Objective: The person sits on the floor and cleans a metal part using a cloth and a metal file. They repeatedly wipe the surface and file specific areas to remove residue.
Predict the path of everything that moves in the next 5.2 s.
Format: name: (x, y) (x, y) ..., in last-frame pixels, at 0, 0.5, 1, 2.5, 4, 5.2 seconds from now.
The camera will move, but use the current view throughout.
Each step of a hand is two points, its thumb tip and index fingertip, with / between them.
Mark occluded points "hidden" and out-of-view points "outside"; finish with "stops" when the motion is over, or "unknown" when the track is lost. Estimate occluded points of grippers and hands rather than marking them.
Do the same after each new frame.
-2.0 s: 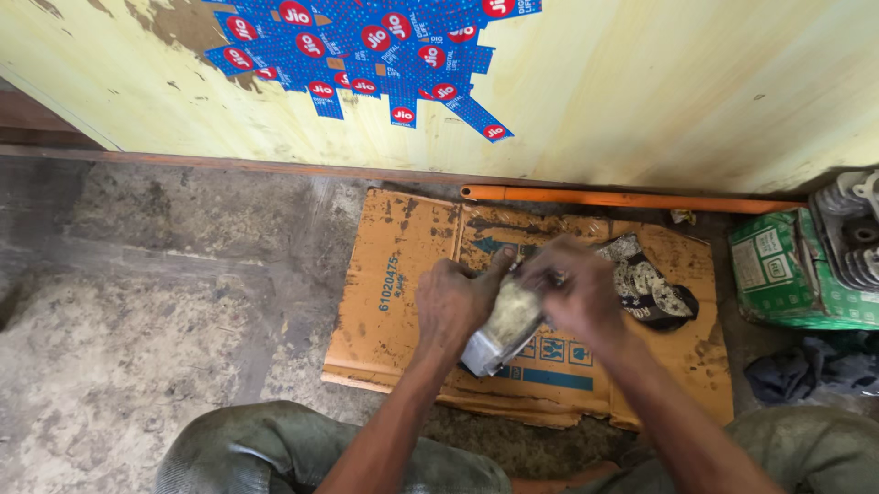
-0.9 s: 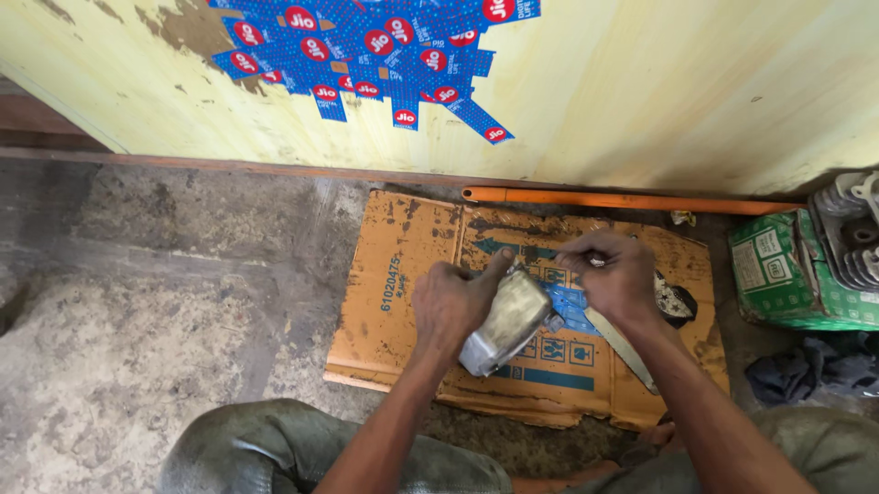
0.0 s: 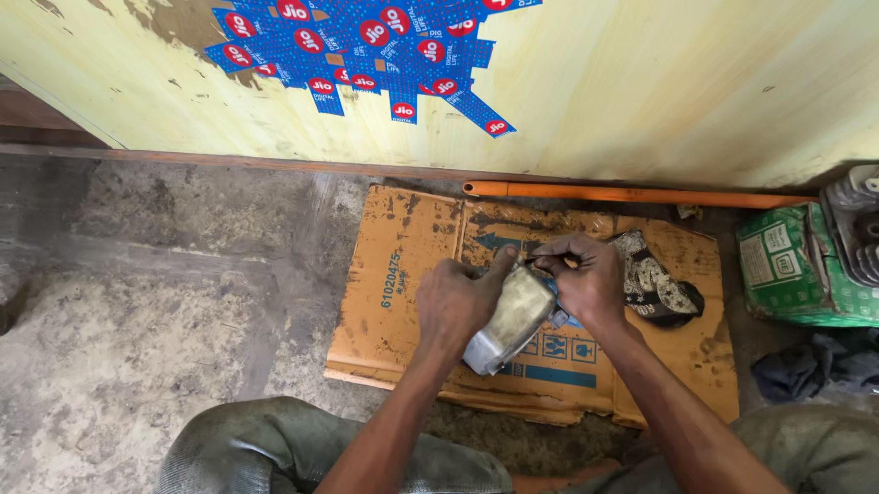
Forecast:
small dark abrasive cloth: (552, 262) (559, 266) (544, 274) (555, 265) (558, 255) (514, 303)
left hand: (514, 256)/(487, 305) (502, 260)/(472, 301) (494, 277)/(469, 322) (479, 253)/(479, 296) (465, 252)/(477, 301) (474, 251)/(472, 302)
right hand: (545, 257)/(541, 252) (553, 260)/(544, 255) (525, 276)/(526, 264) (544, 248)/(538, 250) (558, 253)/(542, 254) (500, 264)/(511, 275)

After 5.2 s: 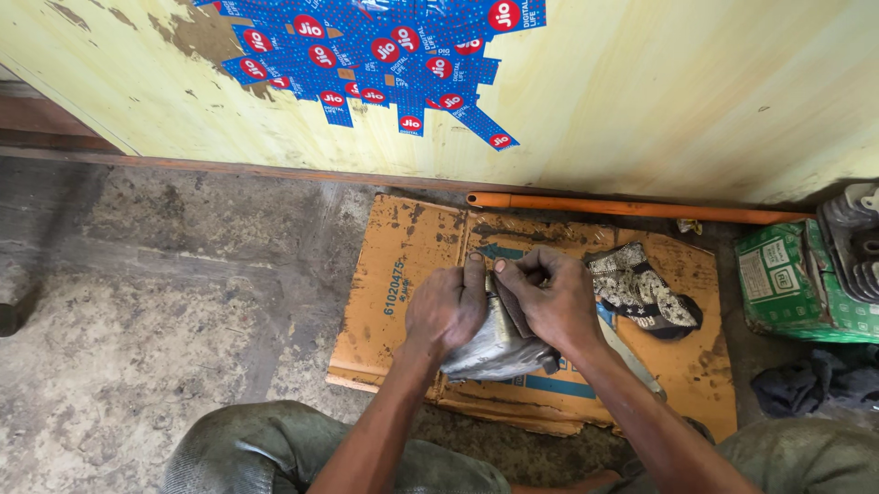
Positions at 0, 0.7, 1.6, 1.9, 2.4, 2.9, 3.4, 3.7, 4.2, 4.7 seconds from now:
small dark abrasive cloth: (514, 305) (509, 311) (535, 292) (505, 301) (529, 288) (531, 290) (526, 288) (532, 287) (578, 267) (526, 283)
left hand: (476, 254)/(473, 304) (477, 252)/(477, 306) (478, 258)/(468, 308) (472, 256)/(466, 296) (475, 249)/(476, 304) (476, 252)/(481, 304) (477, 250)/(484, 300) (481, 248)/(479, 281) (467, 250)/(471, 304) (475, 249)/(471, 279)
right hand: (500, 267)/(511, 278) (505, 272)/(514, 288) (536, 249)/(530, 268) (493, 266)/(509, 276) (508, 278)/(520, 270) (508, 279)/(517, 276) (518, 277)/(522, 275) (522, 275)/(525, 273) (551, 261)/(555, 257) (521, 276)/(518, 272)

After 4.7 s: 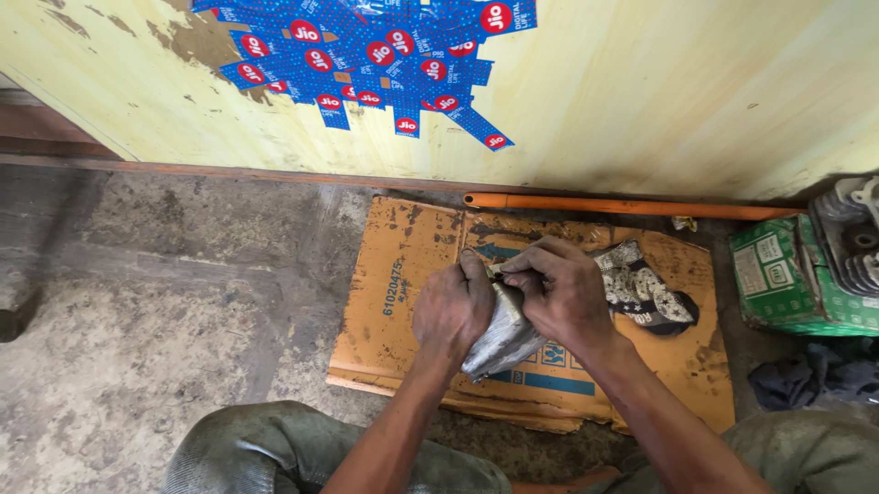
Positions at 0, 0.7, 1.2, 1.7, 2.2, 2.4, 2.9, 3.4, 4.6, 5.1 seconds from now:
silver metal engine cover: (504, 328) (511, 329) (512, 331) (509, 321) (510, 329) (509, 331) (511, 330) (515, 334) (518, 332) (482, 325)
small dark abrasive cloth: (521, 281) (530, 277) (527, 280) (548, 274) (541, 279) (538, 285) (531, 281) (538, 280) (538, 281) (581, 266)
left hand: (470, 248)/(466, 279) (483, 251)/(483, 289) (484, 251)/(485, 292) (474, 251)/(472, 280) (480, 254)/(485, 309) (477, 252)/(481, 297) (484, 253)/(481, 294) (485, 261)/(488, 310) (492, 253)/(493, 293) (463, 242)/(458, 279)
right hand: (515, 274)/(513, 271) (526, 271)/(521, 270) (528, 276)/(521, 276) (539, 272)/(533, 263) (525, 279)/(519, 270) (518, 289)/(514, 273) (520, 275)/(514, 271) (524, 271)/(519, 270) (529, 272)/(524, 273) (553, 267)/(549, 259)

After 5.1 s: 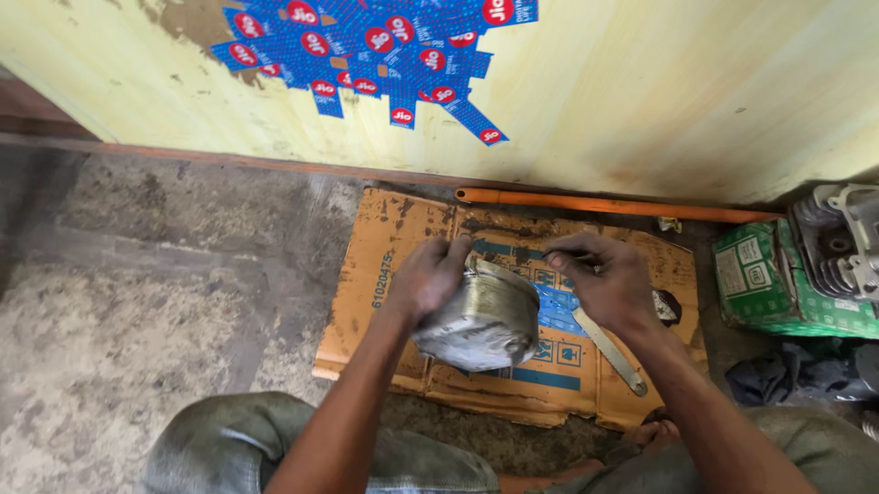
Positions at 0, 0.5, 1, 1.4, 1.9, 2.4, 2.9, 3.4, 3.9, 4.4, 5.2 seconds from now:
silver metal engine cover: (479, 316) (483, 320) (491, 327) (498, 318) (500, 323) (501, 321) (510, 321) (503, 328) (488, 326) stops
small dark abrasive cloth: (580, 259) (526, 277) (526, 281) (541, 279) (531, 284) (527, 277) (542, 286) (519, 284) (504, 287) stops
left hand: (464, 233)/(456, 270) (474, 236)/(463, 272) (483, 244)/(476, 288) (468, 244)/(471, 289) (477, 252)/(482, 292) (481, 244)/(478, 273) (476, 246)/(479, 289) (488, 254)/(485, 303) (475, 252)/(475, 301) stops
right hand: (552, 260)/(548, 252) (509, 273)/(508, 267) (517, 278)/(522, 275) (534, 273)/(537, 278) (524, 282)/(526, 284) (517, 278)/(525, 275) (527, 264)/(527, 266) (511, 256)/(518, 265) (501, 254)/(513, 270) (500, 249)/(509, 267) (499, 254)/(501, 269)

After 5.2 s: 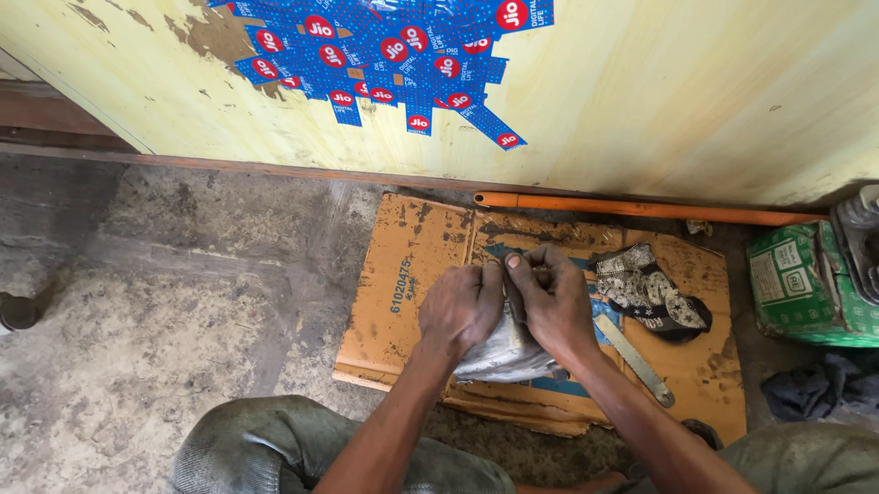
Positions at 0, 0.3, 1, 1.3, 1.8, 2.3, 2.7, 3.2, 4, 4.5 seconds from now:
silver metal engine cover: (504, 340) (505, 340) (509, 330) (506, 330) (482, 310) (491, 316) (501, 320) (505, 310) (509, 315) (505, 320)
small dark abrasive cloth: (515, 294) (520, 298) (563, 282) (586, 257) (596, 257) (538, 320) (530, 326) (539, 311) (530, 310) (529, 325)
left hand: (491, 262)/(484, 308) (489, 265)/(482, 308) (477, 258)/(478, 303) (467, 262)/(470, 303) (422, 231)/(427, 288) (459, 248)/(461, 301) (466, 248)/(472, 302) (471, 265)/(454, 242) (482, 269)/(467, 251) (463, 258)/(466, 284)
right hand: (512, 262)/(515, 277) (517, 267)/(523, 277) (553, 254)/(562, 268) (561, 239)/(568, 252) (568, 253)/(578, 254) (498, 331)/(515, 259) (496, 369)/(510, 282) (513, 342)/(522, 282) (512, 330)/(511, 283) (503, 335)/(512, 279)

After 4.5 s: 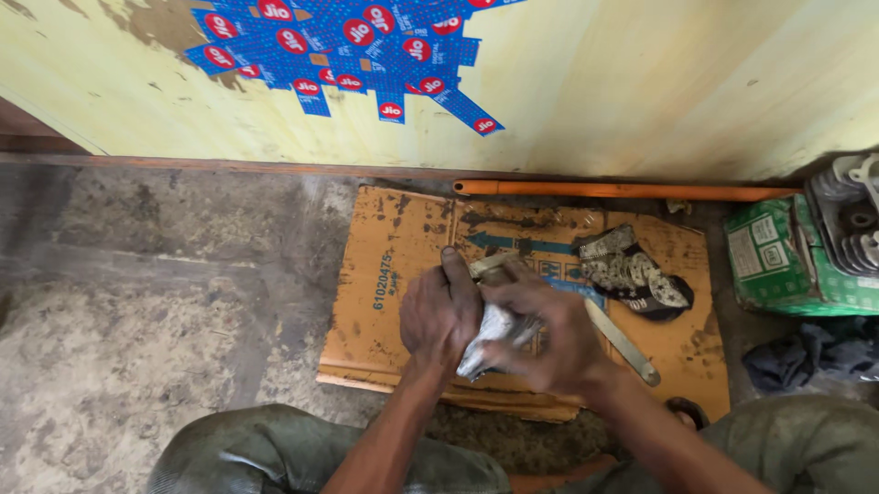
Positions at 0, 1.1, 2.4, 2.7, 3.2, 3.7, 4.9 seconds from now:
silver metal engine cover: (494, 318) (491, 315) (483, 315) (489, 314) (476, 318) (490, 315) (485, 335)
small dark abrasive cloth: (519, 324) (529, 318) (504, 323) (517, 319) (549, 283) (557, 279) (515, 302)
left hand: (449, 257)/(453, 283) (446, 269)/(442, 265) (433, 257)/(441, 285) (438, 261)/(446, 287) (411, 254)/(433, 298) (445, 276)/(457, 286) (479, 275)/(478, 305)
right hand: (493, 336)/(500, 278) (495, 326)/(494, 278) (486, 332)/(482, 285) (489, 327)/(484, 285) (524, 286)/(519, 274) (532, 278)/(526, 263) (503, 296)/(501, 296)

